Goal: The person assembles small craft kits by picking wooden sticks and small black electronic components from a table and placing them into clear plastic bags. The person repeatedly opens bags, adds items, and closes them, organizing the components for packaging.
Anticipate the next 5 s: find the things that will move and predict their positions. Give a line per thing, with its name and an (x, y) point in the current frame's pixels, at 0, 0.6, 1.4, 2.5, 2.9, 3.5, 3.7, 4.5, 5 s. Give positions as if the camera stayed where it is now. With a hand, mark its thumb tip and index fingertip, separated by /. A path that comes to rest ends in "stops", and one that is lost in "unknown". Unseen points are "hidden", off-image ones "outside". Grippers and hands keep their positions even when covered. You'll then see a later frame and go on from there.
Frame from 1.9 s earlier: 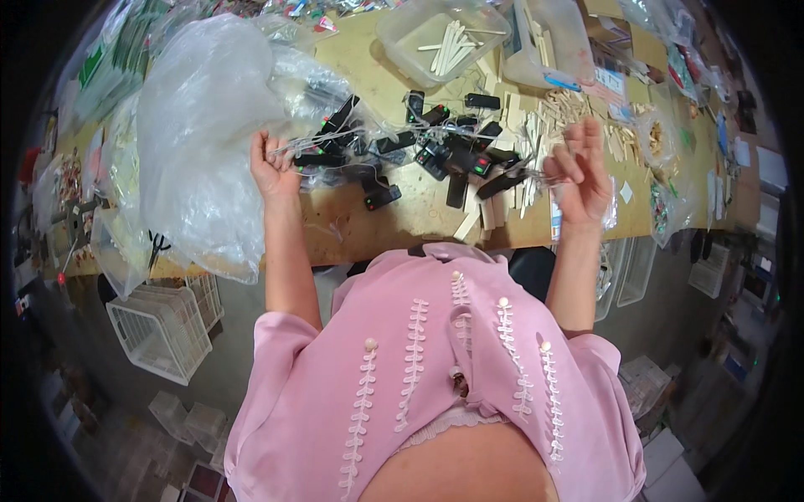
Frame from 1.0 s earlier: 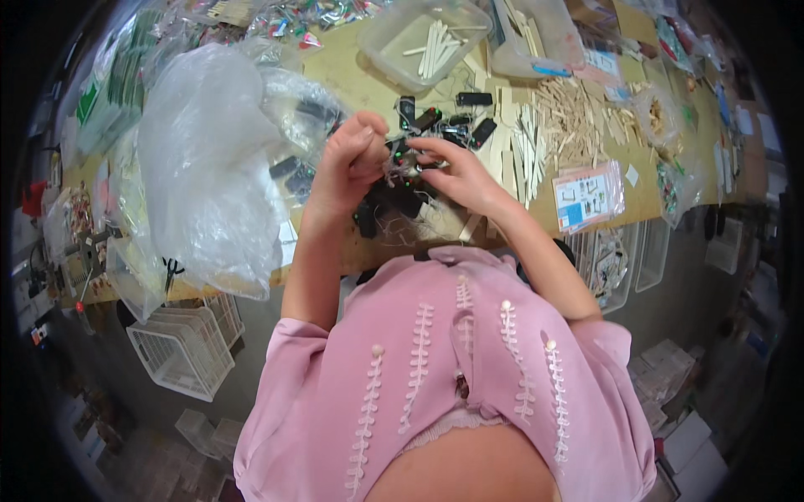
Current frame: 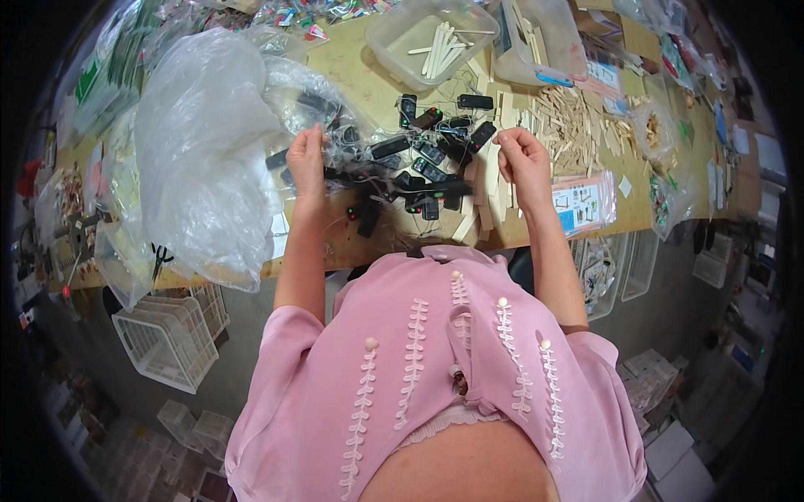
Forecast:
tangled bunch of black battery holders: (400, 183) (384, 184) (394, 190) (410, 169) stops
stack of bags with pink instruction sheets: (584, 202) (584, 202) (584, 202) (589, 204) (571, 198) (566, 201) (581, 195) (577, 192) (569, 191)
clear zip bag with instruction sheet: hidden hidden hidden hidden hidden hidden hidden (587, 201) (565, 247)
left hand: (315, 127)/(325, 140) (308, 114)/(319, 113) (376, 238)/(354, 222) (491, 257)/(497, 253) (488, 255)/(491, 252) (540, 237)/(542, 229) (570, 233)/(580, 224) (561, 211)/(571, 206) (569, 265)/(568, 258)
right hand: (500, 136)/(495, 145) (435, 163)/(428, 167) (466, 210)/(458, 201) (566, 209)/(566, 206) (575, 202)/(590, 199) (589, 202)/(587, 201) (595, 205)/(589, 201) (605, 222)/(602, 221) (569, 261)/(566, 263)

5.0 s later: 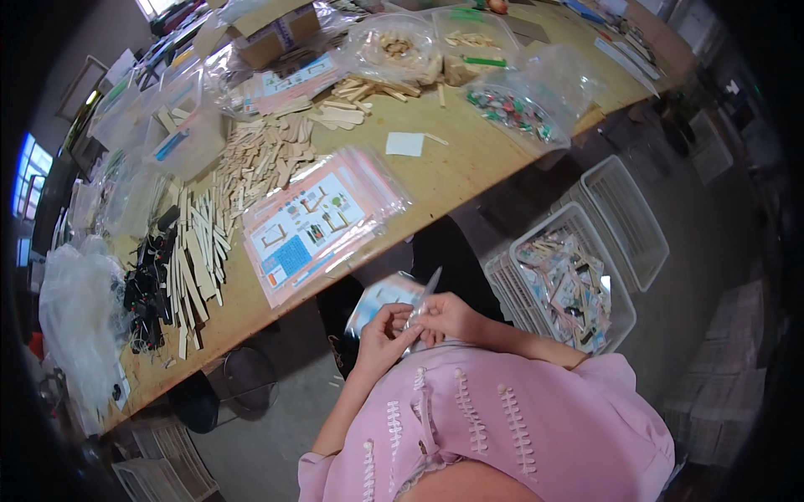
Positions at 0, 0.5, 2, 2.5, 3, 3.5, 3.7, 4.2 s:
clear zip bag with instruction sheet: (389, 305) (417, 281) (386, 294) (363, 298) (385, 302) (388, 298) (379, 294) (373, 292)
black battery holder with LEDs: hidden hidden hidden hidden (159, 298) (100, 280) (116, 270) (317, 324)
long flat wooden stick: hidden hidden (193, 298) (320, 318) hidden hidden hidden hidden
left hand: (417, 327)/(412, 317) (402, 302)/(404, 307) (207, 311)/(199, 312) (297, 332)/(294, 323) (168, 302)/(158, 303) (96, 287)/(96, 274) (110, 283)/(109, 259) (311, 332)/(313, 313)
right hand: (414, 321)/(417, 326) (403, 295)/(411, 305) (419, 293)/(414, 288) (400, 292)/(395, 290) (419, 296)/(412, 292) (420, 293)/(417, 289) (414, 292)/(411, 290) (406, 298)/(406, 291)

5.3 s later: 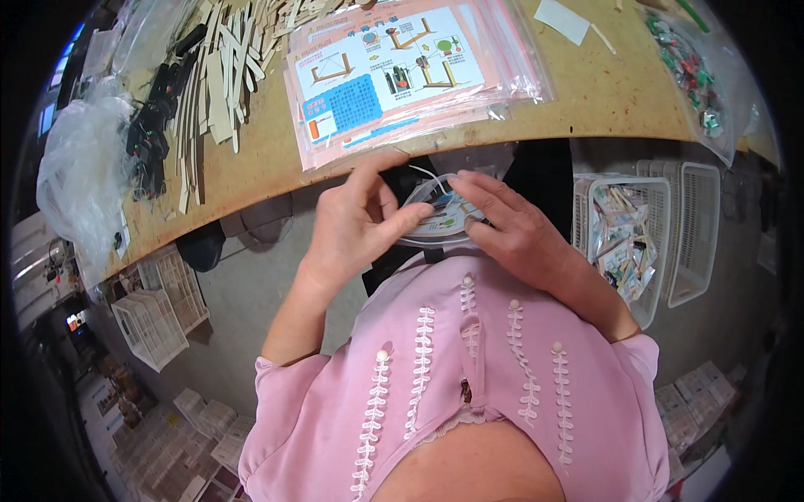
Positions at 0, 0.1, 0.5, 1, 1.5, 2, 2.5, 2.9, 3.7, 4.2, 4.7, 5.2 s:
clear zip bag with instruction sheet: (437, 211) (435, 216) (462, 186) (450, 197) (443, 199) (444, 182) (462, 187) (465, 194) (477, 187) (469, 196) (486, 192) (497, 195)
black battery holder with LEDs: (438, 201) (431, 197) (461, 180) hidden hidden hidden hidden (465, 199) (481, 189) (479, 191) (490, 193) hidden
long flat wooden stick: hidden hidden hidden (219, 95) (435, 196) hidden hidden hidden hidden hidden hidden hidden
short wooden sticks: hidden hidden hidden hidden hidden hidden hidden (315, 18) (375, 45) hidden hidden hidden
rounded wooden craft sticks: hidden hidden hidden hidden hidden hidden hidden hidden hidden outside outside (506, 166)
left hand: (417, 207)/(404, 165) (433, 210)/(426, 178) (400, 193)/(404, 184) (224, 98)/(219, 96) (393, 201)/(399, 192) (455, 199)/(460, 176) (458, 221)/(469, 215) (336, 21)/(326, 17) (347, 38)/(342, 31) outside outside (503, 189)/(511, 170)
right hand: (479, 232)/(486, 228) (476, 236)/(482, 233) (492, 214)/(492, 210) (497, 212)/(496, 201) (483, 214)/(487, 207) (477, 215)/(479, 207) (478, 231)/(480, 223) (513, 216)/(509, 209) (521, 215)/(520, 213) (515, 220)/(515, 215) (521, 218)/(523, 216) (530, 217)/(532, 213)

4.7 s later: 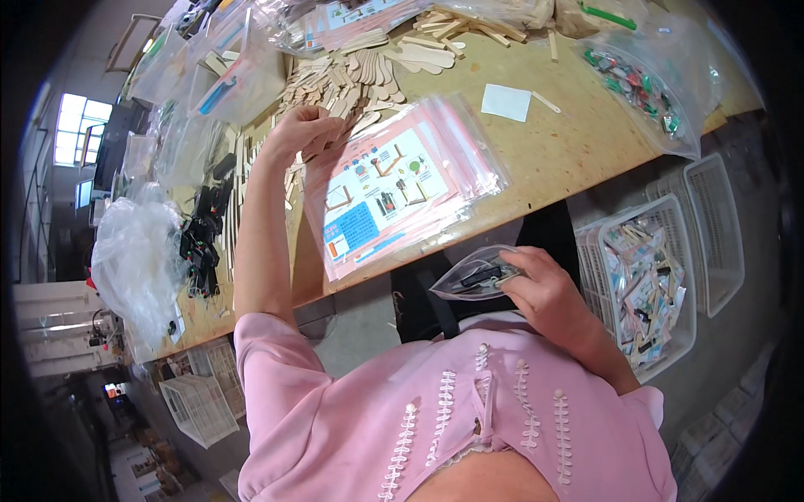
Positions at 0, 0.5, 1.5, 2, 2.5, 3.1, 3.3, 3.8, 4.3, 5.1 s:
clear zip bag with instruction sheet: (477, 275) (479, 278) (525, 235) (533, 260) (533, 245) (530, 240) (532, 237) (534, 244) (560, 227) (559, 229)
rounded wooden craft sticks: (337, 123) (475, 255) (568, 230) hidden hidden hidden hidden hidden hidden hidden
small wooden blocks: hidden hidden hidden hidden hidden outside outside (571, 65) (607, 202) (595, 239)
left hand: (338, 122)/(329, 130) (477, 273)/(480, 257) (506, 143)/(500, 118) (476, 12)/(482, 8) (478, 5)/outside outside outside outside (607, 195)/(617, 181) (590, 121)/(593, 123)
right hand: (511, 290)/(512, 287) (511, 288)/(512, 285) (575, 263)/(577, 253) (584, 282)/(583, 264) (594, 253)/(592, 243) (594, 248)/(595, 239) (595, 246)/(596, 235) (597, 242)/(596, 231) (611, 230)/(608, 226) (599, 260)/(603, 253)

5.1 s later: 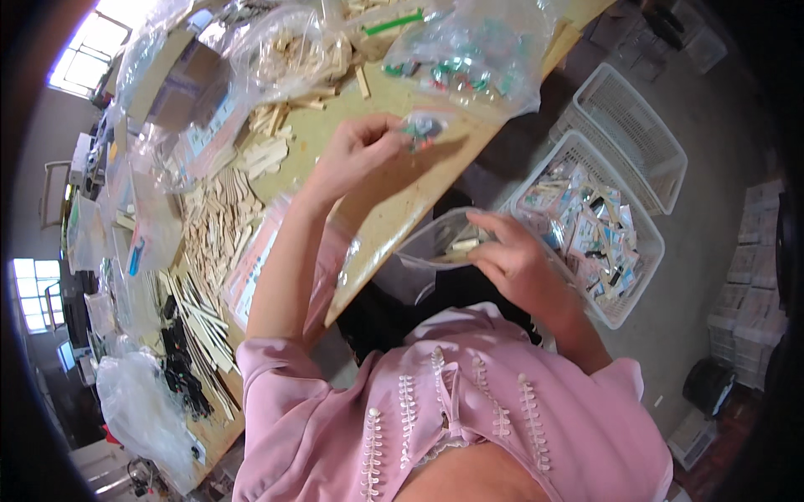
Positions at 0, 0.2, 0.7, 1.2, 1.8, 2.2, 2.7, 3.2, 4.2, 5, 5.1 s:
clear zip bag with instruction sheet: (446, 241) (430, 246) (398, 301) (392, 315) (464, 276) (564, 243) hidden hidden hidden hidden hidden
clear zip bag with instruction sheet: hidden hidden hidden hidden hidden (283, 289) (284, 298) (285, 304) (373, 304) (359, 340) (366, 352)
small packet of colorful parts: (422, 128) (411, 256) hidden hidden hidden hidden hidden hidden hidden hidden hidden
left hand: (404, 145)/(412, 142) (398, 265)/(395, 246) (333, 325)/(346, 317) (338, 343)/(333, 328) (383, 332)/(379, 335) (327, 280)/(305, 267) (335, 277)/(323, 272) (346, 279)/(337, 278) (382, 319)/(386, 313) (358, 355)/(357, 349) (317, 367)/(317, 357)
right hand: (477, 262)/(475, 255) (452, 273)/(448, 266) (412, 305)/(404, 301) (387, 315)/(382, 313) (501, 248)/(495, 241) (610, 198)/(608, 186) (391, 264)/(390, 262) (373, 263)/(377, 277) (385, 308)/(397, 314) (404, 313)/(398, 312) (400, 313)/(394, 314)

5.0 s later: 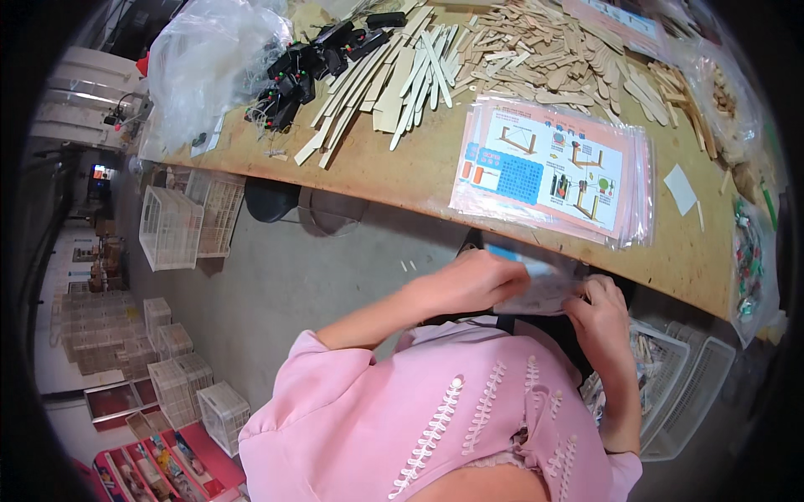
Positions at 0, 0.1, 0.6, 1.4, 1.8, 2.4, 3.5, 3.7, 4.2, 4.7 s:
clear zip bag with instruction sheet: (538, 281) (523, 293) (526, 285) (531, 285) (538, 270) (554, 278) (526, 269) (522, 276) (535, 279) (543, 273)
black battery holder with LEDs: hidden hidden (351, 28) outside outside (538, 273) (533, 277) (528, 283) (537, 284) (551, 282)
long flat wooden stick: hidden hidden hidden hidden hidden hidden (463, 229) (525, 265) hidden hidden
thin wooden stick: hidden hidden hidden hidden hidden hidden hidden hidden (441, 82) (554, 262)
left hand: (515, 286)/(518, 281) (492, 253)/(501, 246) (348, 32)/(345, 27) outside (392, 2)/outside (514, 285)/(538, 252) (417, 222)/(420, 209) (481, 259)/(493, 247) (437, 88)/(446, 82) (546, 252)/(557, 234)
right hand: (575, 309)/(574, 303) (576, 307)/(574, 302) (566, 316)/(570, 310) (565, 314)/(570, 308) (561, 304)/(567, 305) (565, 313)/(572, 312) (558, 308)/(562, 304) (548, 311)/(551, 306) (561, 319)/(564, 317) (567, 314)/(572, 311)

